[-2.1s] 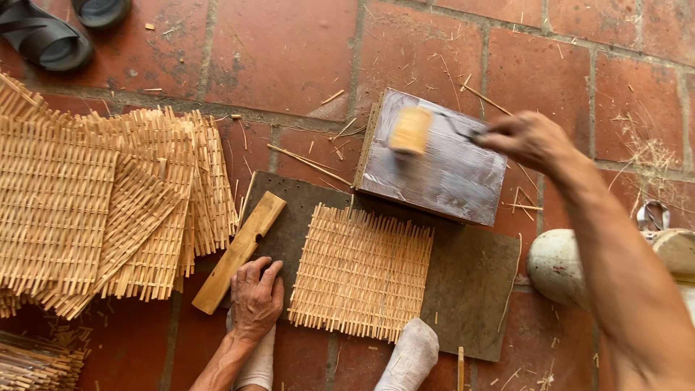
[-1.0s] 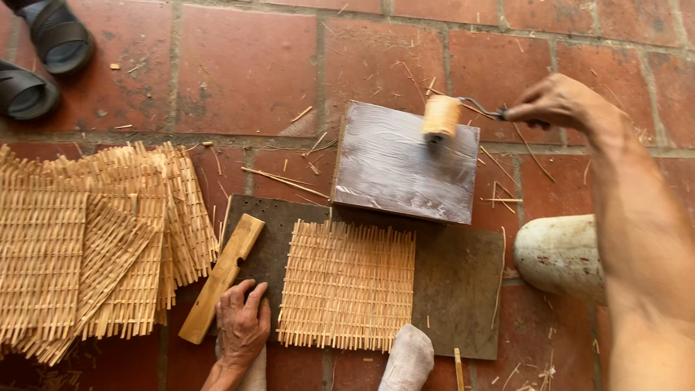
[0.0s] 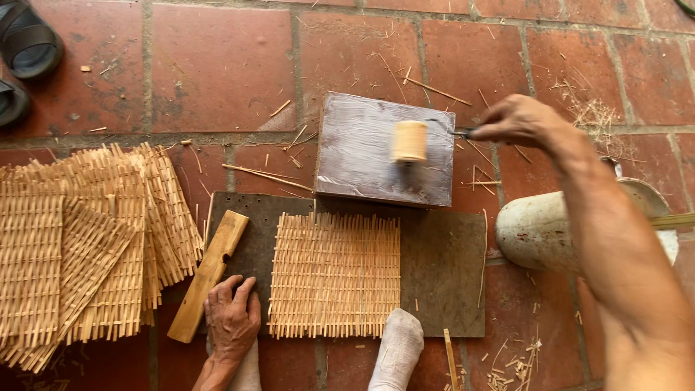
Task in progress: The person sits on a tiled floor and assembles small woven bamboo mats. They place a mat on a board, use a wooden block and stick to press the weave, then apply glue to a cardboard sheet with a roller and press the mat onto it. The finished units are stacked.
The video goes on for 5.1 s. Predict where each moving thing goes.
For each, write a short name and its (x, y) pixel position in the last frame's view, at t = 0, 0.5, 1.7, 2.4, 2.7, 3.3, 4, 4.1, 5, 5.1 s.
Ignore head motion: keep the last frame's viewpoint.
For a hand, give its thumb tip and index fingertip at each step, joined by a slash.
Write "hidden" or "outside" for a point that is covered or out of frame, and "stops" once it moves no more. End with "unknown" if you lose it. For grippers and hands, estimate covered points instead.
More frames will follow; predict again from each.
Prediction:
paint roller with black handle: (434, 133) (430, 164) (577, 211) (624, 298) (634, 308) stops
woven bamboo mat: (336, 276) (336, 276) (336, 276) (336, 276) (336, 276) (336, 276) (337, 277) (341, 271) (376, 157) (377, 158)
left hand: (253, 296)/(250, 279) (253, 295)/(250, 279) (251, 296)/(249, 280) (251, 289)/(247, 274) (247, 219)/(248, 210) (245, 253)/(243, 245) (267, 284)/(268, 282) (258, 283)/(262, 279) (311, 144)/(311, 134) (314, 144)/(313, 135)
right hand: (472, 137)/(482, 134) (469, 168)/(479, 161) (630, 252)/(633, 242) (585, 346)/(616, 339) (575, 278)/(573, 265) (439, 246)/(440, 238) (408, 292)/(404, 286) (433, 297)/(429, 290) (444, 169)/(449, 160) (444, 167)/(449, 159)

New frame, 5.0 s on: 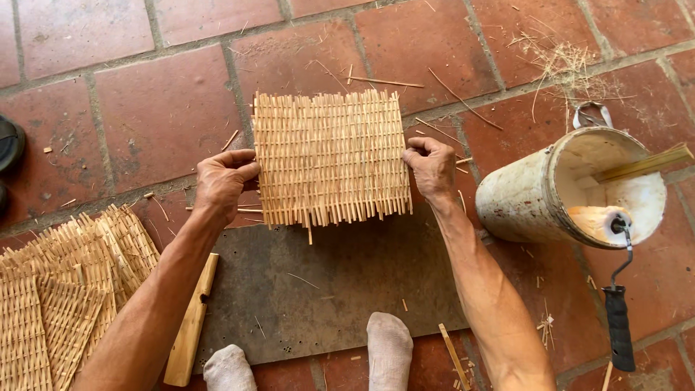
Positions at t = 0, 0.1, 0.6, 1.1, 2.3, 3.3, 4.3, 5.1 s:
woven bamboo mat: (331, 159) (332, 159) (334, 155) (334, 156) (345, 143) (357, 202) (348, 216) (350, 213)
left hand: (257, 162)/(256, 152) (260, 161)/(259, 152) (259, 159)/(260, 151) (265, 165)/(264, 156) (270, 154)/(274, 151) (280, 221)/(281, 213) (274, 234)/(275, 225) (273, 230)/(273, 221)
right hand: (405, 153)/(409, 142) (404, 151)/(409, 142) (407, 145)/(412, 136) (411, 145)/(411, 140) (414, 137)/(416, 130) (423, 209)/(427, 200) (413, 224)/(418, 215) (414, 223)/(418, 212)

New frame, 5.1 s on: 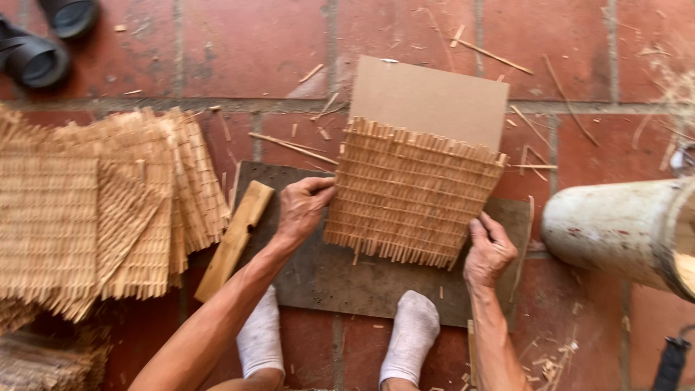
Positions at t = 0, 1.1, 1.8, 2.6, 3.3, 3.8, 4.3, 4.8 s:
woven bamboo mat: (413, 193) (409, 163) outside outside outside outside outside outside
left hand: (332, 189)/(333, 179) (305, 174)/(305, 164) outside outside outside outside outside outside
right hand: (473, 221)/(481, 212) (513, 201)/(521, 188) outside outside outside outside outside outside

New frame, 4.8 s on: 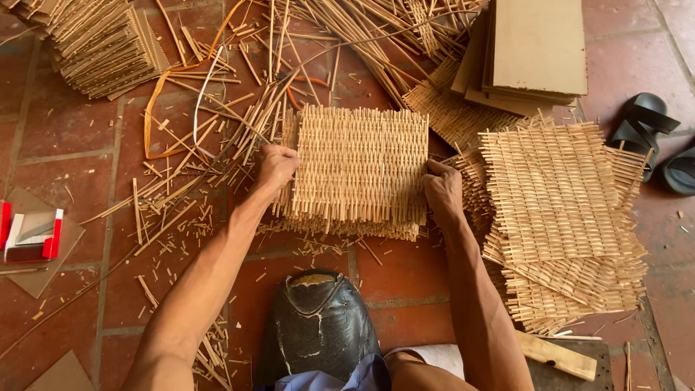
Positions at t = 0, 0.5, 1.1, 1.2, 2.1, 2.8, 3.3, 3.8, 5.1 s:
woven bamboo mat: (361, 164) (360, 166) (361, 167) (361, 167) (359, 167) (364, 172) (365, 171) (366, 173) (377, 201)
left hand: (300, 162)/(301, 156) (299, 163)/(301, 158) (298, 164)/(292, 154) (299, 164)/(295, 155) (299, 164)/(298, 155) (336, 166)/(311, 176) (353, 181)/(357, 145) (380, 189)/(373, 154) (374, 189)/(374, 172)
right hand: (430, 181)/(418, 166) (424, 169)/(429, 163) (425, 173)/(423, 171) (422, 172)/(422, 172) (418, 170)/(422, 172) (417, 172)/(423, 151) (411, 169)/(414, 176) (415, 173)/(414, 176) outside

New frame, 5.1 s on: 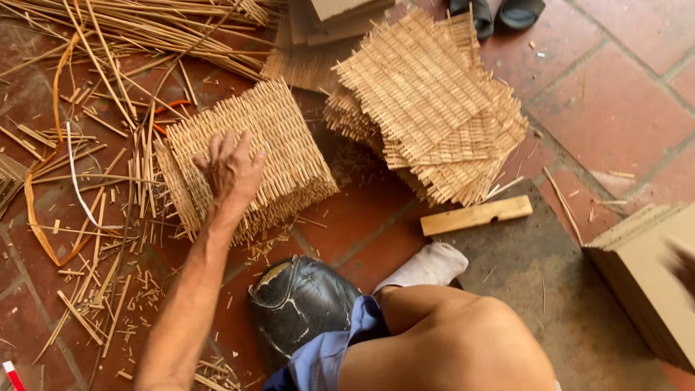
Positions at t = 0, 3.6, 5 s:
woven bamboo mat: (250, 152) (242, 175) (242, 175)
woven bamboo mat: (413, 85) (491, 82) (524, 341)
notched wooden block: (477, 215) (477, 215) (477, 233)
left hand: (263, 151)/(254, 137) (425, 35)/(422, 32) (445, 236)/(455, 211)
right hand: (572, 269)/(580, 260) outside outside

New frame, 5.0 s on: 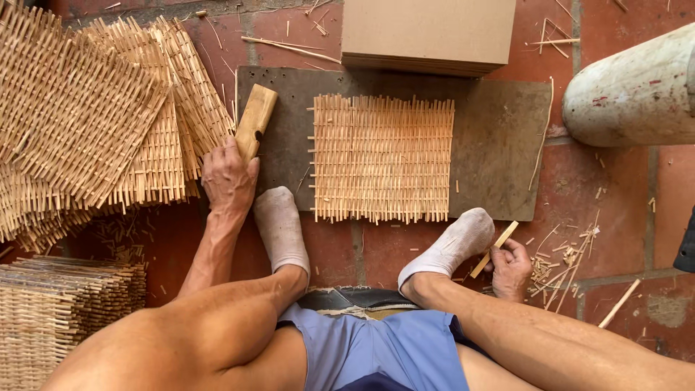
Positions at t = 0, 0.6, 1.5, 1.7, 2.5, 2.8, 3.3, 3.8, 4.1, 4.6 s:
notched wooden block: (248, 136) (382, 167) stops
thin bamboo stick: (494, 249) (508, 255) (477, 118) (481, 117) (476, 117) (472, 122) (474, 115) (450, 118) (450, 117) (440, 110)
left hand: (256, 159)/(229, 134) (377, 183)/(387, 154) (399, 202)/(411, 177) (402, 207)/(414, 181) (405, 213)/(418, 191) (405, 212)/(417, 191) (406, 206)/(417, 183) (404, 211)/(415, 185) (405, 208)/(415, 181) (403, 206)/(413, 176)
right hand: (492, 246)/(498, 240) (504, 249)/(507, 242) (457, 110)/(455, 112) (464, 113)/(460, 109) (459, 110)/(455, 107) (456, 114)/(451, 112) (457, 101)/(450, 101) (434, 113)/(429, 112) (437, 109)/(431, 108) (427, 103)/(420, 103)

